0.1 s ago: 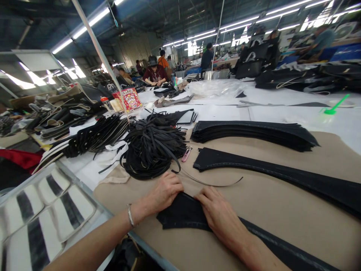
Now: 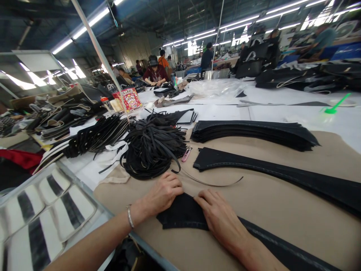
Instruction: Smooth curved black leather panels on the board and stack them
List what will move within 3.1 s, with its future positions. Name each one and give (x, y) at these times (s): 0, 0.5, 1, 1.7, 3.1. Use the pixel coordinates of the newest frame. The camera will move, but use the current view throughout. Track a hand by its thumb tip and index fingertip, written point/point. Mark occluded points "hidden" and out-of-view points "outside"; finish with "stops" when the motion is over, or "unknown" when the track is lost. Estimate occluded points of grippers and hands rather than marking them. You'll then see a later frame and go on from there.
curved black leather panel: (248, 230) (249, 232) (258, 236) (254, 233) (263, 239)
left hand: (180, 191)/(182, 195) (168, 187)/(176, 185) (184, 201)/(198, 198) (194, 206)/(213, 205) (238, 229)/(262, 229)
right hand: (203, 205)/(195, 204) (204, 207)/(196, 203) (212, 210)/(207, 207) (240, 226)/(233, 222) (312, 263)/(298, 254)

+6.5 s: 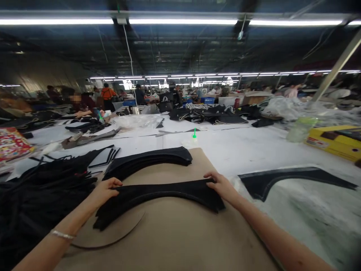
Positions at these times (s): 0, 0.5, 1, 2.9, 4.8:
curved black leather panel: (296, 172) (296, 172) (300, 172) (301, 254) outside
right hand: (211, 184)/(206, 178) (234, 179)/(231, 174) (248, 180)/(248, 176) (243, 204)/(246, 206) outside

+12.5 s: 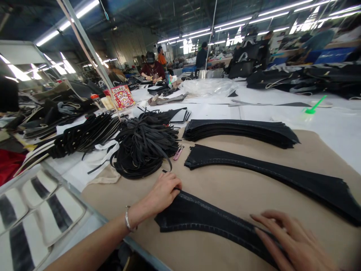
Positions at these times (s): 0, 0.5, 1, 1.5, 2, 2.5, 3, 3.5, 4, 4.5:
curved black leather panel: (237, 228) (241, 229) (242, 229) (241, 229) (242, 231) (250, 234) (248, 234) (244, 231) stops
left hand: (177, 190)/(180, 192) (178, 190)/(181, 193) (178, 191)/(182, 193) (172, 197)/(181, 192) (177, 202)/(191, 197) (177, 201)/(193, 199) (188, 206)/(202, 205) (193, 208)/(213, 207) (203, 213)/(224, 214) (213, 217)/(236, 220)

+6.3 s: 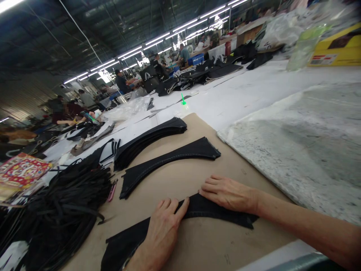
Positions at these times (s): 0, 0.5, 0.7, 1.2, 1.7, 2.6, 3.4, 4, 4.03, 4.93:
left hand: (171, 213)/(188, 198) (182, 208)/(194, 196) (184, 206)/(198, 193) (190, 205)/(201, 196) (202, 196)/(211, 192) (208, 194)/(217, 187) (212, 197)/(221, 190) (219, 201)/(222, 189) (219, 202)/(222, 189) (168, 226)/(170, 210)
right hand: (206, 198)/(203, 198) (214, 195)/(209, 195) (217, 193)/(212, 195) (221, 187)/(212, 185) (221, 185)/(218, 189) (230, 187)/(219, 187) (243, 188)/(222, 182) (245, 189)/(221, 185) (245, 189)/(222, 186) (195, 208)/(182, 203)

